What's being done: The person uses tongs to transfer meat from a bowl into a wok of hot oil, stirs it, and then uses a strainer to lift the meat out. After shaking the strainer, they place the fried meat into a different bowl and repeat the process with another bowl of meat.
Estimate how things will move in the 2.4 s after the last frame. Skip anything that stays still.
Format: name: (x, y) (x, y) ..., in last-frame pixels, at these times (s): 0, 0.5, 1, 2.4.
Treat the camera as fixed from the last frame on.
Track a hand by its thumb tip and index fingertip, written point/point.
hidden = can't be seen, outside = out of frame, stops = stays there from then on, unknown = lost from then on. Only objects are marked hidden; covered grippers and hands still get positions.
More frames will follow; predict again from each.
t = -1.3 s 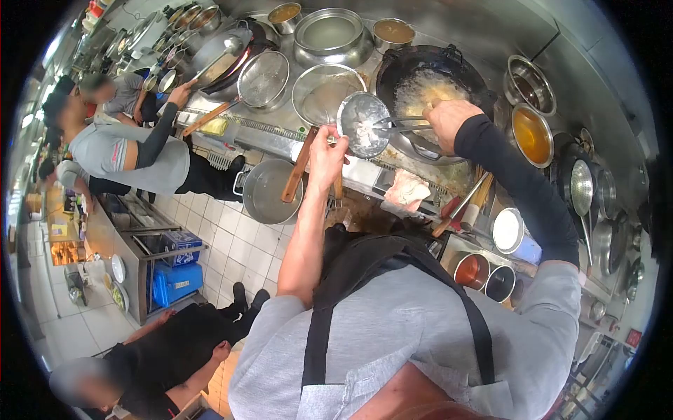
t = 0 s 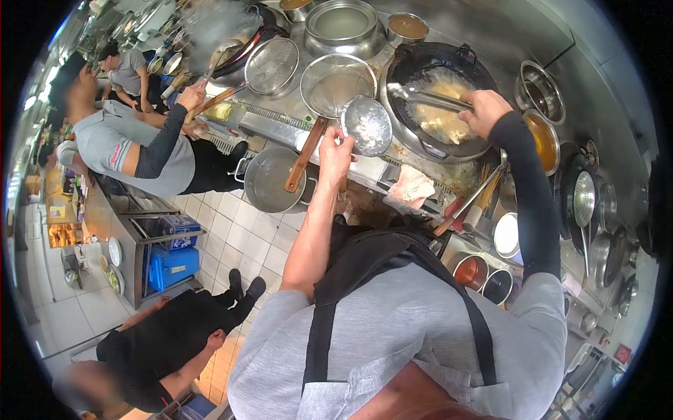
small steel bowl with batter residue: (366, 126) (352, 123) (384, 121) (378, 177)
metal tongs: (429, 98) (457, 83) (430, 136) (491, 199)
left hand: (351, 138)/(345, 139) (336, 136)/(330, 137) (367, 133)/(360, 133) (346, 169)/(344, 165)
right hand: (463, 113)/(466, 103) (475, 101)/(480, 97) (463, 152)/(461, 140) (463, 212)/(471, 210)

